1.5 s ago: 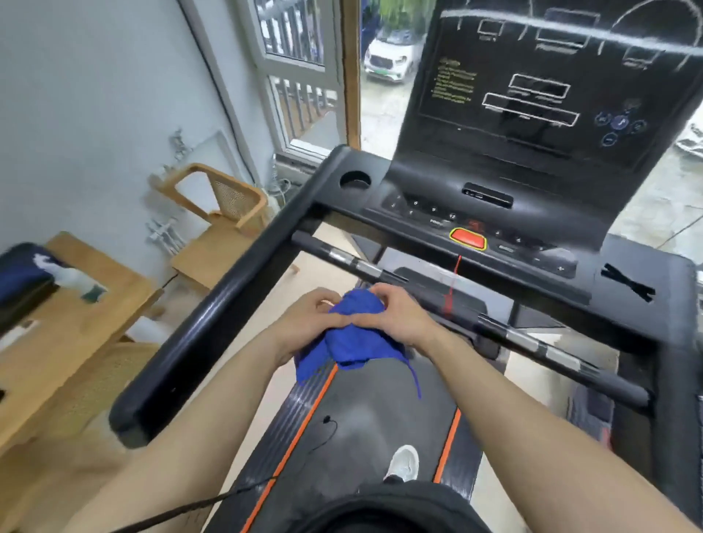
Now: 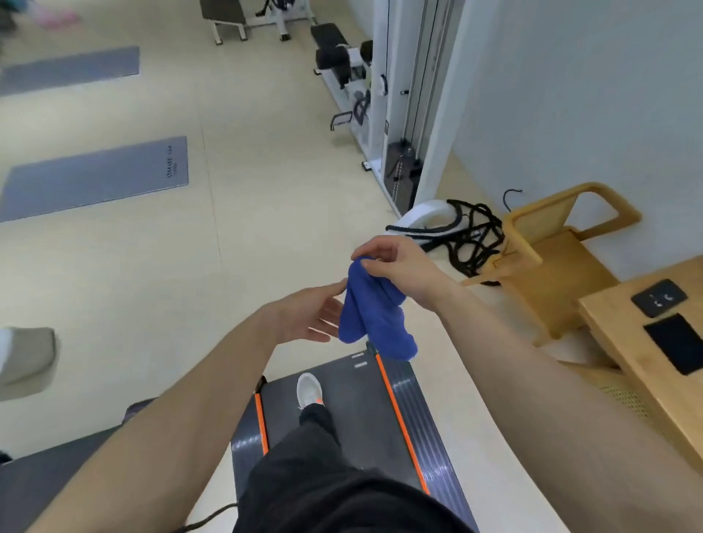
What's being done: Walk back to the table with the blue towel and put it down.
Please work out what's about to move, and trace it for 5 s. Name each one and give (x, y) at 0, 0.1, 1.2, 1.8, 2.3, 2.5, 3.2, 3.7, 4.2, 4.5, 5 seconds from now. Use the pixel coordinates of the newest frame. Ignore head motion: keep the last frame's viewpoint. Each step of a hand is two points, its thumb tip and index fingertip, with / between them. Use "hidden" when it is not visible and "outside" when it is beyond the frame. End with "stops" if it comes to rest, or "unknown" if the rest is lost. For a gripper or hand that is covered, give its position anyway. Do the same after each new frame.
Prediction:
blue towel: (376, 310) (355, 274) (368, 129) (456, 138) (554, 211) (596, 249) outside outside outside outside outside
left hand: (352, 286)/(351, 317) (338, 256)/(343, 275) (375, 118)/(375, 117) (467, 136)/(468, 130) (560, 208)/(556, 206) (591, 233)/(590, 230) outside outside outside outside outside
right hand: (365, 266)/(354, 261) (351, 234)/(341, 227) (375, 126)/(384, 126) (475, 128)/(471, 132) (592, 210)/(586, 211) (630, 261)/(631, 266) outside outside outside outside outside

